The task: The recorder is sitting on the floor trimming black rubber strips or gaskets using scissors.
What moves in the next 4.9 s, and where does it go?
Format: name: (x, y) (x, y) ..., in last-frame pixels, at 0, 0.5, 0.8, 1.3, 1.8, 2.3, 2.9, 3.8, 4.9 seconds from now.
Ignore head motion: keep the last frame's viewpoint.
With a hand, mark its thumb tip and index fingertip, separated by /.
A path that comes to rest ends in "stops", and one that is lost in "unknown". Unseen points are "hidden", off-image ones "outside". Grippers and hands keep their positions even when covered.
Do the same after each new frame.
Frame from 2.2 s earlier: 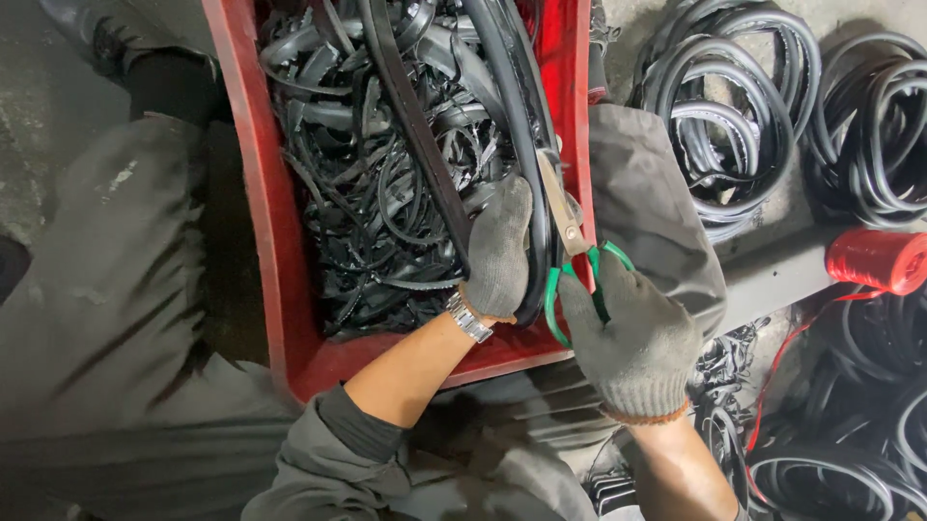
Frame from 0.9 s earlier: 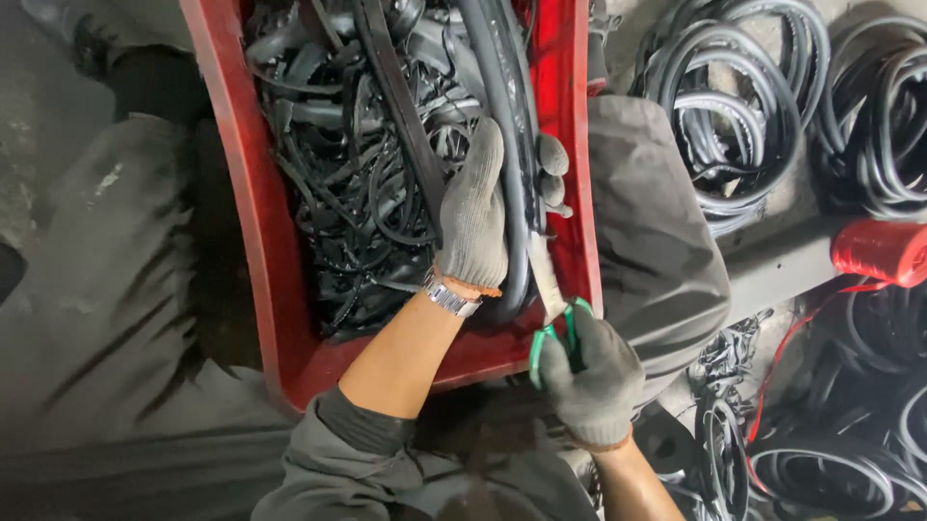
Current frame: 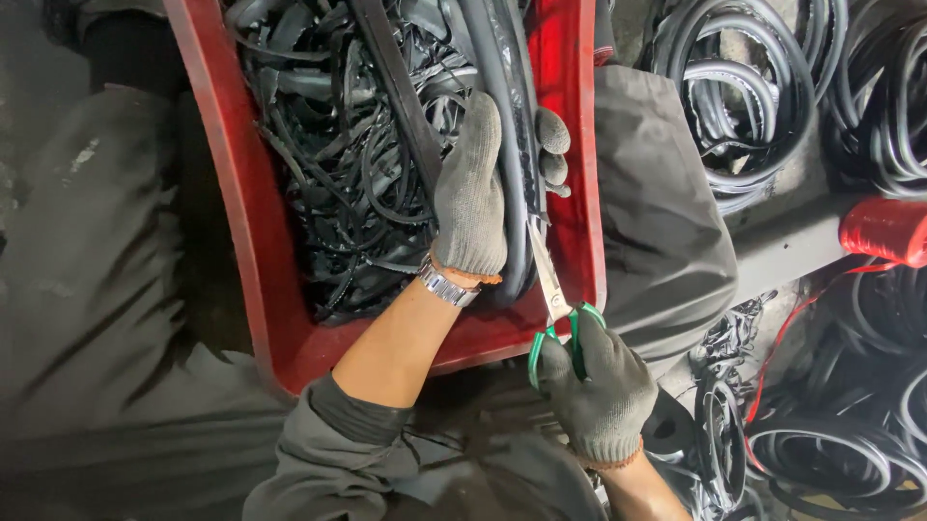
green-handled scissors: (556, 304) (555, 295) (550, 287) (562, 295) (554, 284) (555, 267) (553, 273) (563, 260) (571, 223)
black rubber gasket loop: (514, 123) (520, 125) (518, 126) (527, 126) (525, 129) (525, 126) (529, 127) (530, 126) (538, 116)
left hand: (477, 106)/(531, 107) (483, 106)/(533, 97) (485, 104)/(532, 105) (498, 116)/(536, 83) (492, 115)/(534, 86) (496, 119)/(538, 98) (491, 116)/(538, 92) (495, 130)/(537, 104) (509, 142)/(551, 123)
right hand: (540, 339)/(578, 308) (541, 327)/(574, 303) (537, 322)/(569, 298) (553, 322)/(581, 295) (543, 317)/(570, 292) (545, 304)/(577, 273) (539, 301)/(570, 271) (549, 289)/(581, 264) (557, 262)/(583, 252)

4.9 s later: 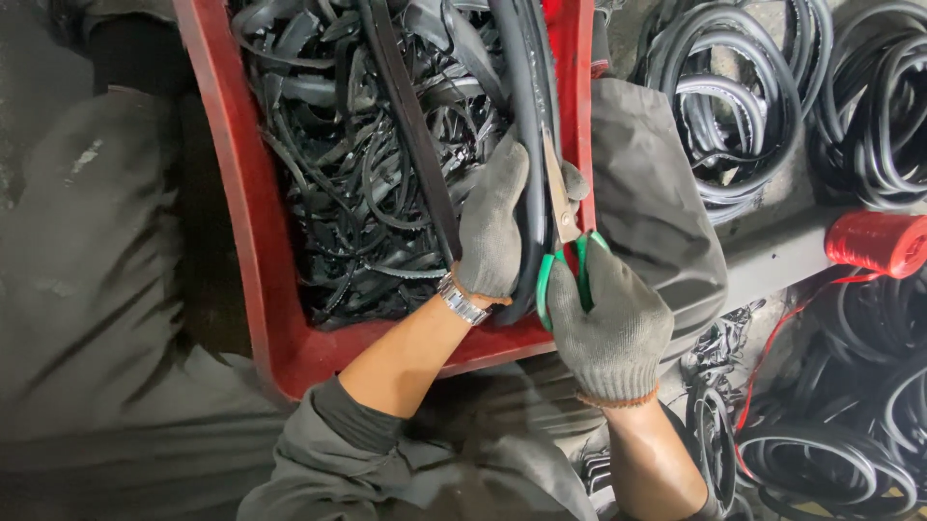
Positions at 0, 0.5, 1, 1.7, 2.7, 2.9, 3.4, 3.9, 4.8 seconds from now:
green-handled scissors: (566, 227) (552, 303) (550, 281) (538, 276) (545, 261) (547, 253) (549, 259) (553, 231) (551, 259)
black rubber gasket loop: (535, 123) (513, 134) (516, 133) (506, 134) (510, 134) stops
left hand: (507, 147)/(548, 129) (475, 124)/(531, 123) (491, 135)/(530, 120) (473, 133)/(522, 120) (482, 139)/(520, 119) (484, 141)/(521, 113) (488, 145)/(522, 114) (491, 151)/(526, 136) (478, 127)/(535, 120)
right hand: (553, 265)/(579, 255) (543, 334)/(571, 305) (537, 315)/(570, 292) (526, 314)/(562, 292) (533, 298)/(559, 286) (533, 292)/(562, 279) (534, 297)/(569, 286) (537, 272)/(566, 261) (542, 294)/(567, 289)

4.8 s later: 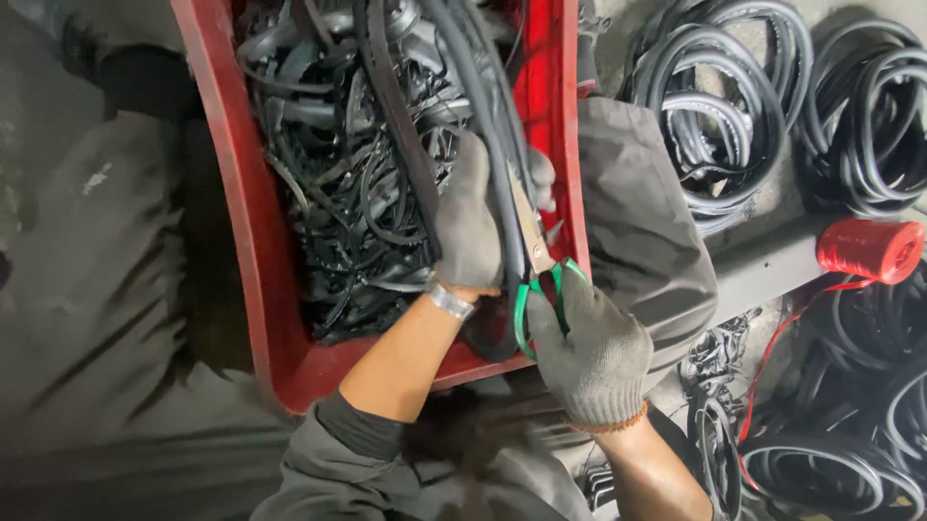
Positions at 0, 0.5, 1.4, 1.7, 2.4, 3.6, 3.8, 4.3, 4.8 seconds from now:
green-handled scissors: (540, 259) (569, 299) (524, 272) (526, 272) (526, 262) (841, 249) (735, 293) (576, 266) (607, 270)
black rubber gasket loop: (503, 137) (565, 108) (493, 140) (495, 141) (487, 141) (484, 145) (485, 146) (472, 144) (474, 139)
left hand: (465, 133)/(520, 126) (502, 54)/(570, 54) (462, 135)/(514, 146) (458, 138)/(514, 143) (456, 134)/(504, 131) (453, 138)/(497, 137) (453, 138)/(496, 131) (434, 139)/(475, 129) (434, 132)/(478, 133)
right hand: (532, 292)/(557, 288) (547, 337)/(596, 296) (509, 307)/(543, 298) (508, 306)/(543, 296) (513, 299)/(542, 294) (803, 283)/(806, 294) (756, 292)/(748, 290) (570, 296)/(600, 265) (599, 305)/(632, 276)

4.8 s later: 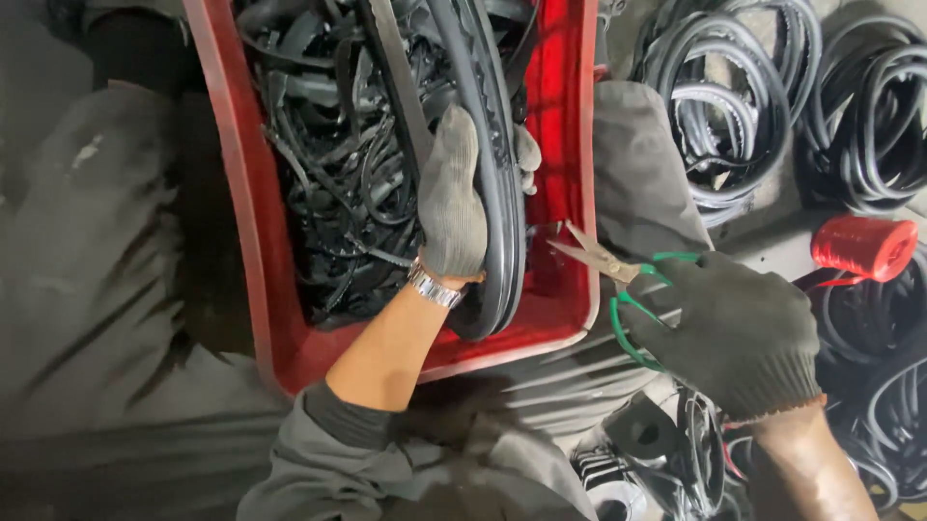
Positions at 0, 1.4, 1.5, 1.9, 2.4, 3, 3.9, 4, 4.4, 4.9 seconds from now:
green-handled scissors: (621, 272) (566, 301) (559, 296) (556, 280) (551, 270) (553, 267) (548, 232) (550, 223) (535, 240) (566, 304)
black rubber gasket loop: (494, 130) (513, 134) (511, 135) (512, 134) (514, 138) (513, 137) (506, 134) (508, 135) (489, 139) (550, 100)
left hand: (453, 120)/(498, 124) (483, 139)/(522, 138) (484, 142)/(521, 136) (486, 147)/(526, 145) (488, 147)/(525, 140) (491, 151)/(525, 153) (488, 155)/(520, 142) (489, 157)/(519, 139) (415, 76)/(501, 80) outside/(578, 20)
right hand: (611, 307)/(646, 278) (559, 347)/(590, 300) (555, 343)/(588, 298) (549, 325)/(583, 284) (540, 311)/(575, 276) (542, 306)/(573, 278) (539, 267)/(562, 243) (540, 262)/(564, 234) (538, 275)/(552, 244) (544, 342)/(584, 295)

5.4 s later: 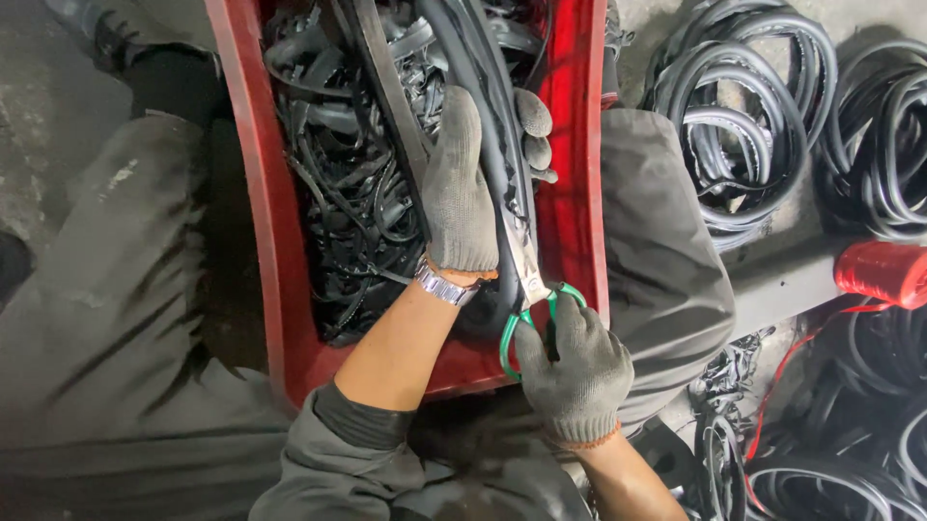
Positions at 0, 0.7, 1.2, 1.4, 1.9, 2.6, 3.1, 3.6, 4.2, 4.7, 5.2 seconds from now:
green-handled scissors: (533, 287) (586, 258) (539, 304) (555, 296) (610, 317) (534, 301) (533, 286) (534, 271) (533, 266) (536, 256) (537, 248)
left hand: (447, 97)/(524, 119) (453, 106)/(514, 116) (448, 111)/(511, 106) (444, 113)/(505, 113) (455, 110)/(523, 126) (449, 128)/(507, 136) (456, 130)/(505, 135) (467, 138)/(505, 106) (462, 136)/(505, 96) (473, 145)/(512, 105) (471, 143)/(514, 117)
right hand: (521, 324)/(556, 292) (595, 282)/(597, 266) (533, 342)/(559, 310) (545, 329)/(565, 298) (584, 348)/(609, 316) (528, 337)/(555, 302) (525, 325)/(556, 291) (525, 308)/(560, 277) (528, 301)/(554, 272) (525, 296)/(555, 269) (524, 288)/(558, 261)

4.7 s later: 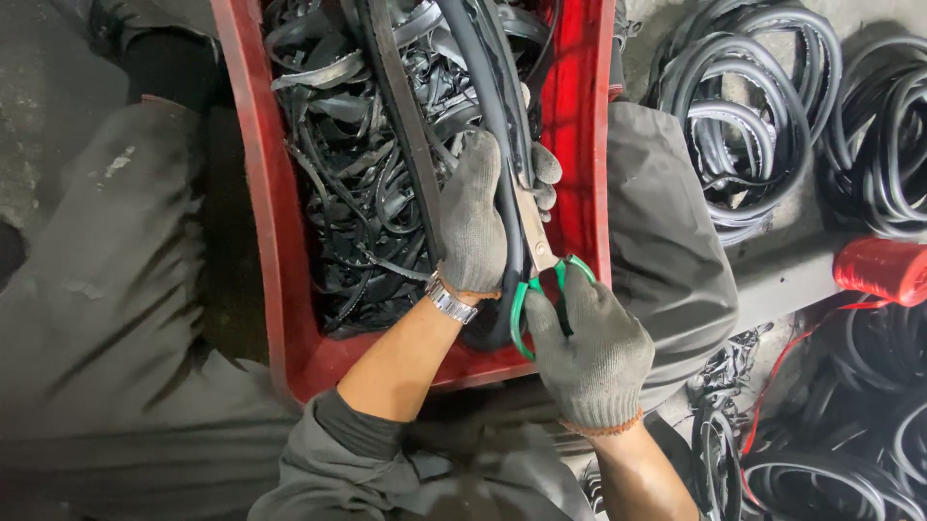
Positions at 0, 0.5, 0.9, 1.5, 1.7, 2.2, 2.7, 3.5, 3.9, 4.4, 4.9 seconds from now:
green-handled scissors: (542, 255) (543, 246) (547, 249) (553, 268) (553, 246) (554, 218) (550, 276) (569, 275) (563, 291) (555, 295) (547, 278)
black rubber gasket loop: (510, 137) (509, 138) (513, 138) (517, 139) (515, 138) (519, 137) (511, 138) (540, 135) (528, 131) (542, 127) (525, 124)
left hand: (480, 141)/(519, 102) (478, 139)/(521, 114) (487, 146)/(528, 109) (485, 150)/(523, 147) (493, 155)/(526, 148) (497, 160)/(526, 126) (488, 143)/(520, 134) (493, 142)/(507, 101) (447, 12)/(528, 1) (496, 81)/(579, 98) (494, 98)/(538, 84)
right hand: (530, 295)/(560, 268) (529, 287)/(563, 260) (535, 287)/(566, 265) (544, 299)/(571, 270) (543, 286)/(566, 265) (547, 255)/(572, 230) (540, 306)/(571, 273) (567, 307)/(585, 278) (556, 330)/(578, 300) (549, 331)/(577, 299) (538, 313)/(560, 286)

